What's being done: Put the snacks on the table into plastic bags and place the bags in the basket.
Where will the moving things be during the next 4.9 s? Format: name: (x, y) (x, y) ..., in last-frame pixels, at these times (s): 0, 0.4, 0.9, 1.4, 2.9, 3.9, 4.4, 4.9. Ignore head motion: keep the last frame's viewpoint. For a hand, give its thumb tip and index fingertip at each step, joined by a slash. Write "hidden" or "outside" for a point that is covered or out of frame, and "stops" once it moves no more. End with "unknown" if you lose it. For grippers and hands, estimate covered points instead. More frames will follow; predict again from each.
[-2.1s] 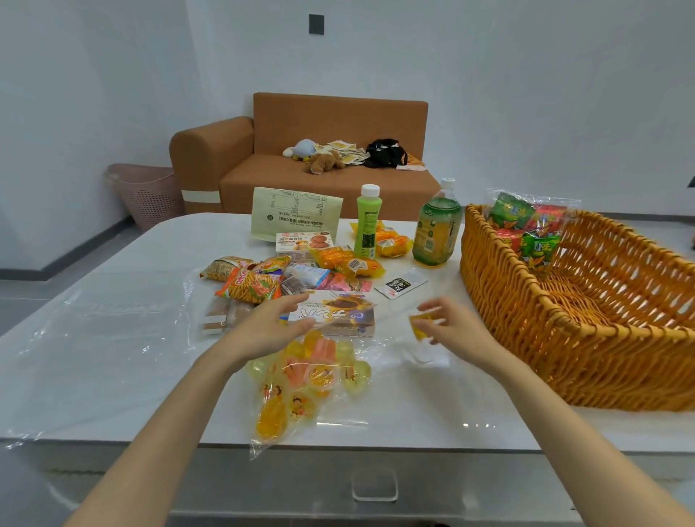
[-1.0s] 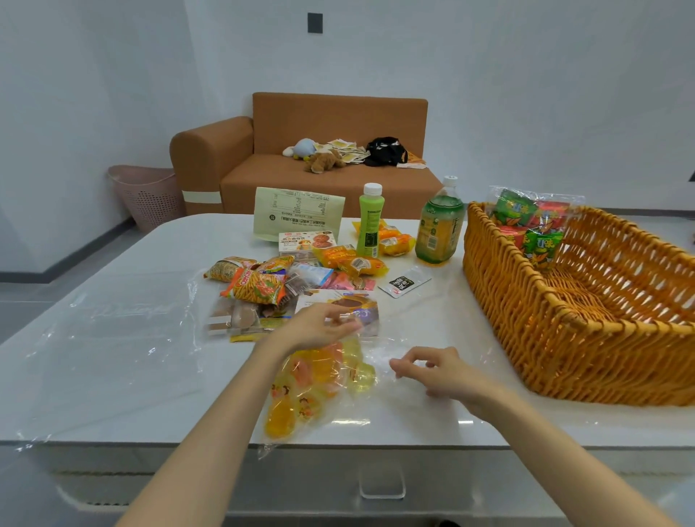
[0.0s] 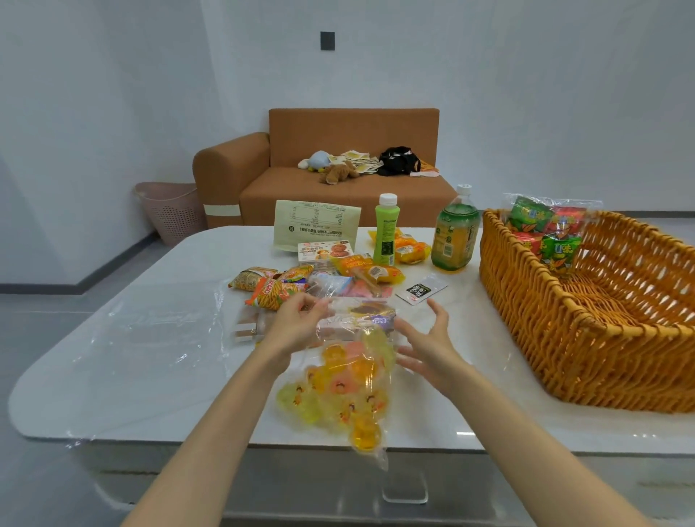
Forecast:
clear zip bag of jelly cups: (345, 380) (341, 373) (371, 334) (373, 336) (373, 376) (376, 383) stops
left hand: (327, 295)/(323, 308) (328, 299)/(310, 301) (326, 298)/(339, 280) (338, 287)/(342, 290) (314, 298)/(330, 290) (330, 314)/(339, 300) (329, 318)/(338, 305) (335, 309)/(344, 306)
right hand: (390, 318)/(417, 302) (395, 318)/(379, 316) (414, 275)/(398, 273) (425, 275)/(415, 273) (430, 299)/(416, 294) (429, 324)/(422, 314) (416, 325)/(414, 318) (354, 317)/(364, 318)

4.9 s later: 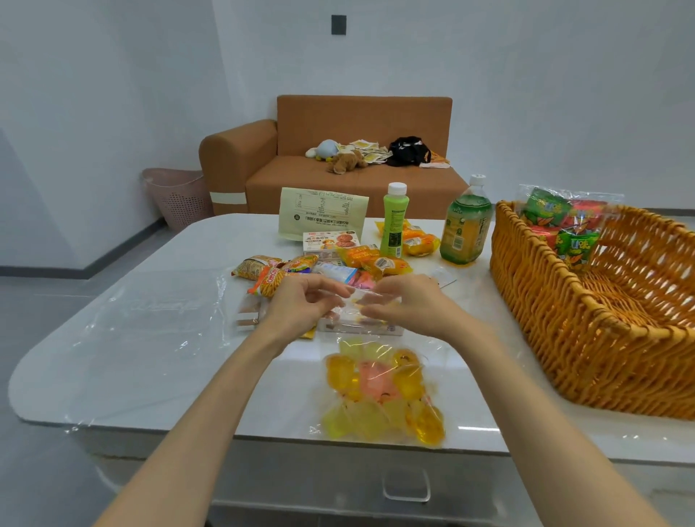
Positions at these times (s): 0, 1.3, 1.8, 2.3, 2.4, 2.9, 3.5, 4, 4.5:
left hand: (339, 300)/(348, 297) (392, 313)/(375, 267) (376, 309)/(367, 305) (313, 314)/(322, 291) (311, 315)/(322, 290) (358, 305)/(350, 300) (339, 310)/(352, 305) (379, 364)/(348, 321) (377, 374)/(357, 317)
right hand: (358, 310)/(369, 311) (435, 316)/(421, 303) (417, 305)/(410, 295) (428, 305)/(413, 289) (431, 307)/(413, 291) (382, 314)/(398, 319) (445, 325)/(427, 306) (392, 310)/(389, 298) (405, 300)/(403, 306)

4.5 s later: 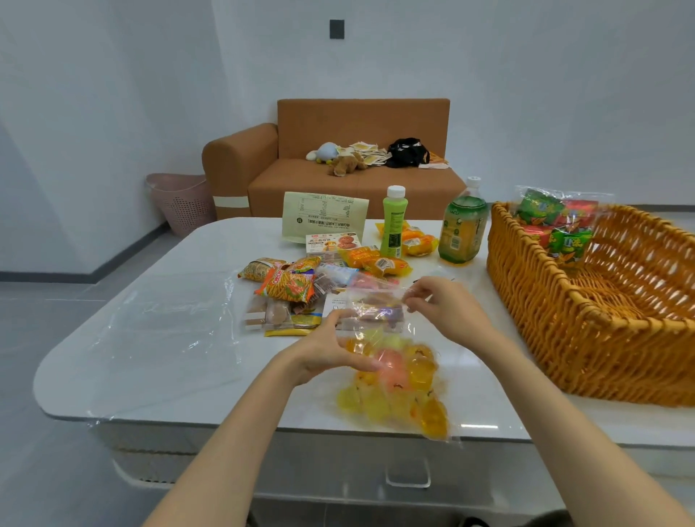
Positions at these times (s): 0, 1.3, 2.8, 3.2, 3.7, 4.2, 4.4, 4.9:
clear zip bag of jelly cups: (391, 373) (622, 188) (553, 243) (565, 247) stops
clear plastic zip bag: (168, 324) (168, 324) (168, 324) (168, 324) (168, 324) (168, 324) (168, 324) (190, 329)
left hand: (380, 367)/(360, 315) (593, 203)/(546, 172) (538, 228)/(515, 211) (508, 210)/(492, 188) (325, 286)/(319, 244) (225, 361)/(220, 330) (229, 364)/(216, 337) (225, 373)/(232, 349)
right hand: (405, 298)/(404, 304) (663, 114)/(651, 121) (551, 247)/(543, 219) (560, 193)/(545, 167) (434, 272)/(418, 240) (312, 347)/(309, 317) (280, 337)/(275, 308) (261, 332)/(251, 310)

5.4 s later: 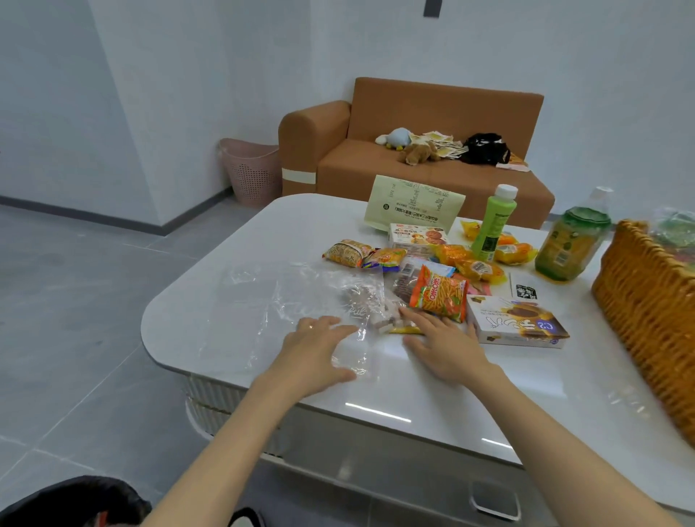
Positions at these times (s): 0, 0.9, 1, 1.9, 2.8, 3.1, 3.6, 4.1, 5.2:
clear plastic zip bag: (326, 317) (385, 295) (400, 290) (419, 422) (409, 284) (402, 310) (421, 281) (437, 298) (422, 314)
left hand: (356, 369)/(358, 319) (406, 355)/(402, 327) (391, 323)/(380, 272) (416, 329)/(419, 324) (345, 306)/(358, 300) (348, 315)/(353, 284) (382, 338)/(364, 309) (364, 274)/(379, 278) (363, 277)/(378, 268)
right hand: (404, 332)/(400, 304) (434, 314)/(450, 272) (451, 314)/(462, 276) (443, 337)/(439, 282) (507, 287)/(507, 284) (518, 338)/(483, 323) (503, 313)/(493, 304) (466, 342)/(437, 343) (402, 351)/(422, 284)

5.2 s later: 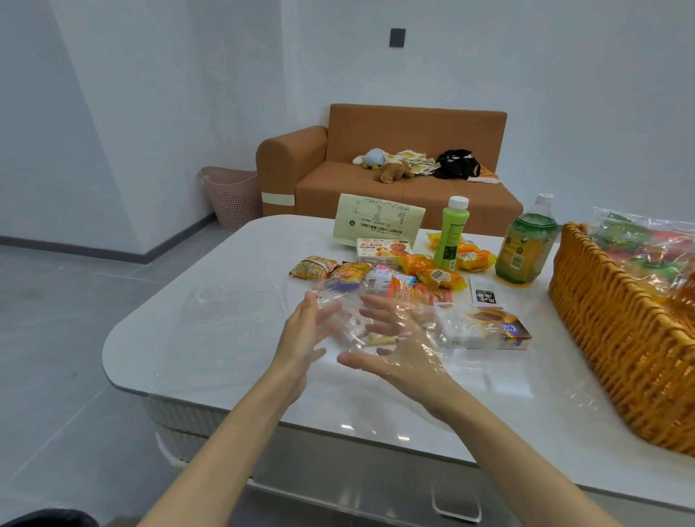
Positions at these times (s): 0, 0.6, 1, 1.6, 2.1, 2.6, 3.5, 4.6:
clear plastic zip bag: (386, 324) (365, 338) (331, 359) (304, 416) (327, 412) (343, 398) (319, 337) (325, 338)
orange snack packet: (410, 296) (410, 296) (410, 296) (410, 296) (410, 296) (444, 316) (463, 325) (409, 343)
clear packet of brown snacks: (350, 319) (350, 319) (350, 319) (334, 316) (378, 334) (380, 365) stops
white biscuit box with chocolate picture: (485, 328) (485, 328) (485, 328) (485, 328) (518, 336) (534, 337) stops
left hand: (307, 289)/(324, 280) (302, 288)/(292, 284) (252, 287)/(246, 269) (279, 324)/(280, 309) (288, 316)/(289, 305) (298, 303)/(298, 295) (264, 290)/(267, 291) (277, 302)/(267, 300)
right hand: (337, 356)/(360, 292) (346, 375)/(372, 295) (414, 306)/(422, 298) (332, 326)/(337, 300) (373, 346)/(381, 324) (425, 320)/(411, 295) (445, 310)/(433, 305) (397, 354)/(397, 298)

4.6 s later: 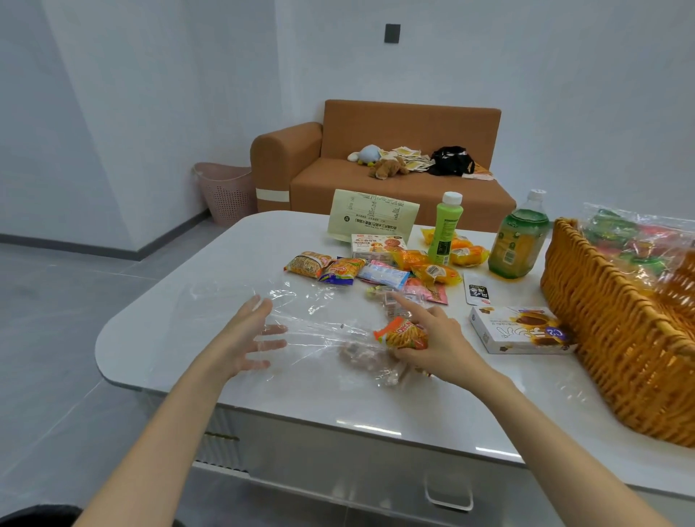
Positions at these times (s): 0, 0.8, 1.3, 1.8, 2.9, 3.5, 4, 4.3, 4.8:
clear plastic zip bag: (320, 331) (322, 341) (327, 325) (324, 328) (325, 322) (333, 315) (362, 333) (372, 347) (378, 348)
orange snack packet: (403, 335) (404, 336) (414, 340) (409, 341) (382, 337) (396, 325) (347, 343) (329, 368) (347, 344)
left hand: (272, 296)/(262, 294) (274, 289)/(269, 287) (275, 282)/(260, 271) (276, 283)/(266, 272) (280, 277)/(277, 267) (290, 268)/(286, 259) (319, 282)/(324, 281) (337, 292)/(339, 295) (333, 301)/(340, 328)
right hand: (392, 347)/(392, 292) (384, 349)/(375, 309) (404, 348)/(395, 306) (408, 362)/(378, 294) (399, 331)/(398, 327) (410, 320)/(395, 312) (363, 327)/(359, 321) (345, 358)/(342, 347) (361, 336)/(355, 323)

